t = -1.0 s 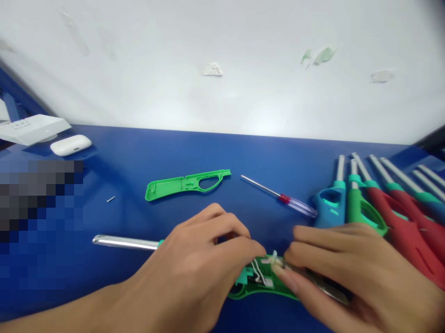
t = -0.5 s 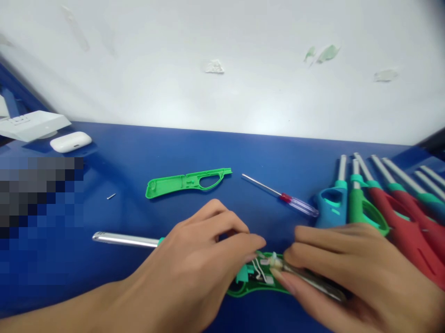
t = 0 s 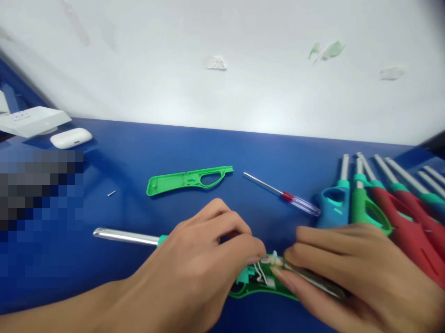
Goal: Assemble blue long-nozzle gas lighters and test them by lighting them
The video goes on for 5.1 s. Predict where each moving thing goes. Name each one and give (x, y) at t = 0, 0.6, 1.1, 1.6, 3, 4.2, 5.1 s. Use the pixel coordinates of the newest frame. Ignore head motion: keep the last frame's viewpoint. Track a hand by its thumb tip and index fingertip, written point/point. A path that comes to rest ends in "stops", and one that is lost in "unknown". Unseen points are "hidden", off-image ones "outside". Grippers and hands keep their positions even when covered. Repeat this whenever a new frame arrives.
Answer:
clear lighter fuel tank: (311, 277) (309, 276) (308, 276) (307, 276) (306, 279) (307, 287) (304, 277)
left hand: (239, 244)/(264, 259) (237, 243)/(264, 261) (235, 244)/(265, 262) (233, 247)/(262, 262) (246, 251)/(253, 278) (242, 258)/(258, 276) (264, 282)/(256, 260)
right hand: (282, 272)/(280, 268) (279, 281)/(282, 278) (283, 280)/(278, 272) (285, 285)/(280, 273) (286, 285)/(281, 271) (284, 282)/(283, 279) (285, 285)/(281, 266)

